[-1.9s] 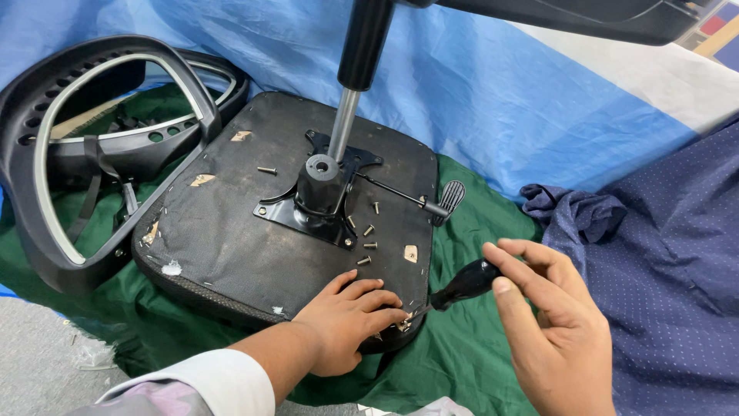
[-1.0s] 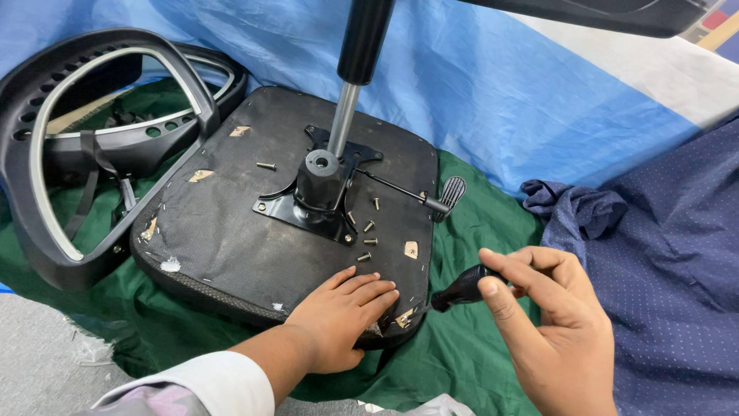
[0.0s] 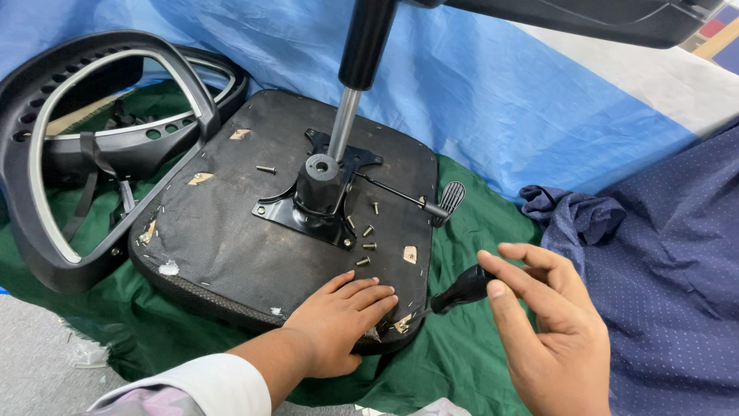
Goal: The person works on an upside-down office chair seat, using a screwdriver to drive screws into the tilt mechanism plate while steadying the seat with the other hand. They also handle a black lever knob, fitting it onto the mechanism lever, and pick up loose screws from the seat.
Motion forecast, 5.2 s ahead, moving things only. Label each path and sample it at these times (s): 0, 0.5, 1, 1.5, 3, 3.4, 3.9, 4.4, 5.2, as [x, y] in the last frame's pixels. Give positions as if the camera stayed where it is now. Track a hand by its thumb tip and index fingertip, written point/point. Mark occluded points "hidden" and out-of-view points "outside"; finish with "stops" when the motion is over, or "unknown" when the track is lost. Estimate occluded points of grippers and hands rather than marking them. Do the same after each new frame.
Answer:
left hand: [354, 356]/[394, 297] [353, 357]/[393, 298] [354, 357]/[394, 297] [354, 360]/[404, 316] stops

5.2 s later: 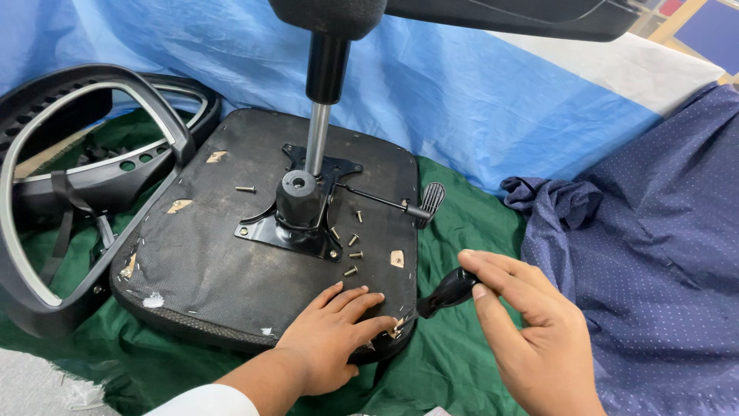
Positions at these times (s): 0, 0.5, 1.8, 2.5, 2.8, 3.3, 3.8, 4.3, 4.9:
black-handled screwdriver: [445, 294] [445, 291] [448, 295] [447, 290] [448, 289] [448, 292] [446, 298] [462, 293] [454, 302]
left hand: [350, 369]/[394, 321] [351, 371]/[394, 322] [354, 381]/[397, 328] [359, 378]/[397, 327] [381, 349]/[395, 330] [373, 347]/[395, 330] [374, 348]/[396, 329] [476, 335]/[463, 281] [468, 330]/[469, 282]
right hand: [478, 293]/[469, 260] [474, 292]/[467, 257] [489, 295]/[472, 263] [474, 283]/[470, 257] [481, 286]/[465, 257] [482, 287]/[467, 257] [475, 295]/[463, 263] [453, 296]/[483, 286] [465, 295]/[465, 269]

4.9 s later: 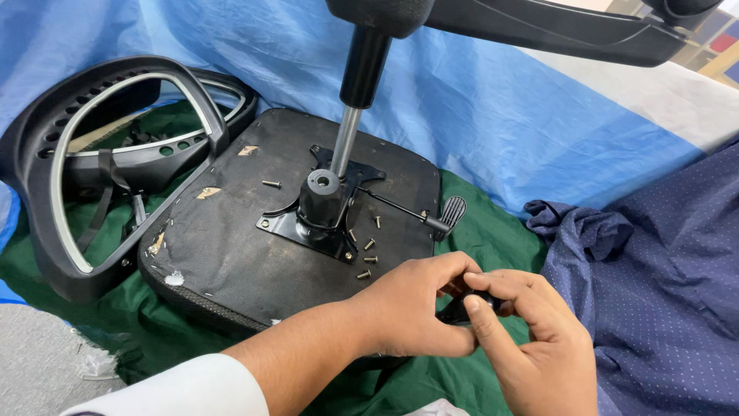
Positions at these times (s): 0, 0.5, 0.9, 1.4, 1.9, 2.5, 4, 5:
black-handled screwdriver: [462, 310] [461, 300] [464, 297] [461, 298] [462, 298] [460, 292] [459, 299] [457, 302]
left hand: [473, 340]/[479, 292] [474, 323]/[474, 273] [477, 322]/[476, 270] [479, 320]/[478, 266] [475, 329]/[477, 261] [463, 313]/[479, 249] [466, 329]/[477, 264] [465, 334]/[476, 267]
right hand: [474, 304]/[476, 279] [483, 302]/[478, 270] [492, 302]/[486, 272] [484, 300]/[481, 273] [475, 299]/[478, 273] [484, 300]/[480, 271] [466, 302]/[473, 275] [469, 308]/[477, 280]

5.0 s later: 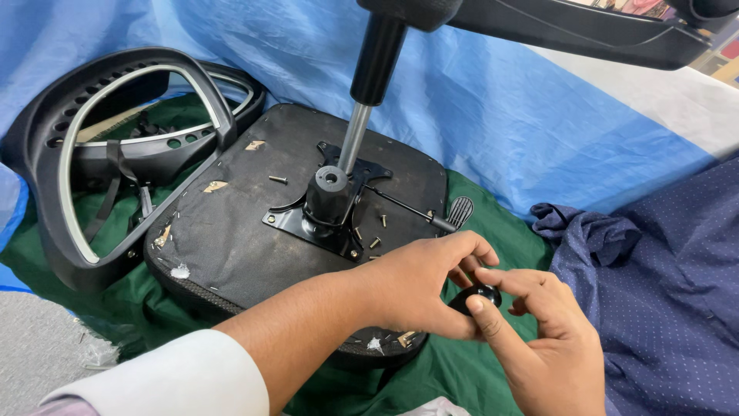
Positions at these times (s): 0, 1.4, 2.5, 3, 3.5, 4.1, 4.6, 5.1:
black-handled screwdriver: [465, 302] [466, 304] [466, 307] [464, 298] [463, 300] [463, 300] [457, 307] [520, 294]
left hand: [474, 335]/[485, 268] [473, 332]/[492, 274] [483, 338]/[494, 264] [481, 334]/[492, 262] [480, 342]/[492, 273] [466, 322]/[485, 267] [411, 307]/[440, 264] [384, 284]/[386, 260]
right hand: [477, 308]/[487, 280] [496, 311]/[484, 278] [473, 306]/[481, 283] [470, 306]/[477, 281] [484, 302]/[482, 277] [483, 304]/[478, 273] [469, 308]/[484, 276] [536, 306]/[562, 270]

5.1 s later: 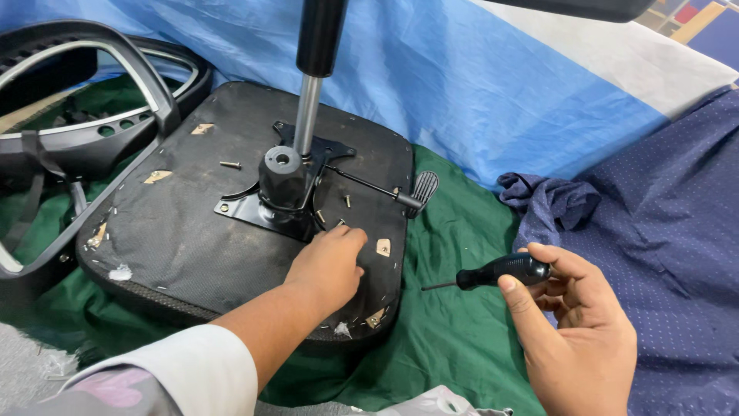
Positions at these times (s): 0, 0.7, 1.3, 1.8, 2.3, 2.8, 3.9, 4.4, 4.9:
black-handled screwdriver: [491, 274] [500, 272] [487, 260] [481, 256] [491, 253] [492, 248] [486, 226] [446, 209] [441, 210]
small metal screw: hidden hidden [338, 243] [360, 241] [383, 238] [381, 241] hidden [381, 244] [374, 241]
left hand: [357, 271]/[358, 246] [341, 253]/[342, 245] [336, 258]/[341, 234] [340, 252]/[343, 249] [385, 246]/[382, 236] [382, 250]/[386, 238] [385, 252]/[380, 245] [384, 256]/[387, 233] [381, 250]/[382, 233]
right hand: [506, 284]/[532, 247] [517, 281]/[542, 244] [505, 268]/[528, 231] [495, 263]/[518, 227] [508, 261]/[531, 228] [509, 258]/[531, 225] [503, 233]/[522, 201] [465, 215]/[476, 186] [459, 213]/[468, 183]

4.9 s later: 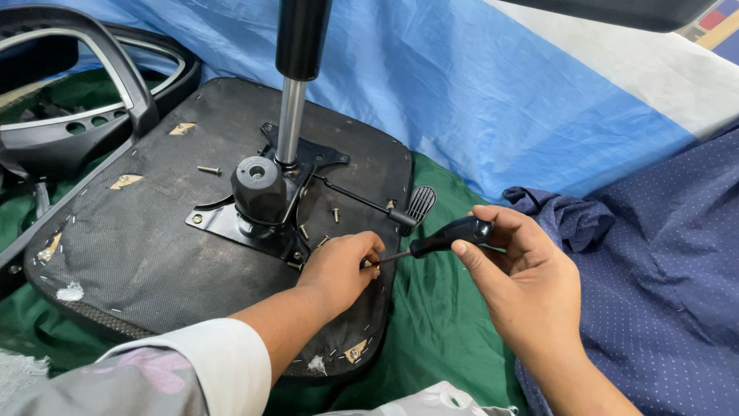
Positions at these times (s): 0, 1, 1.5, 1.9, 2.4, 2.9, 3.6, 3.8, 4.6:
black-handled screwdriver: [441, 239] [430, 235] [425, 237] [427, 233] [422, 230] stops
left hand: [374, 271]/[376, 252] [355, 284]/[350, 264] [318, 286]/[328, 259] [317, 280]/[326, 259] [312, 281]/[327, 264] stops
right hand: [461, 245]/[474, 211] [456, 225]/[457, 196] [455, 225]/[458, 200] [462, 221]/[463, 195] [454, 213]/[456, 191] [455, 212]/[460, 190] [453, 212]/[456, 182] [458, 208]/[453, 181] [462, 214]/[457, 182]

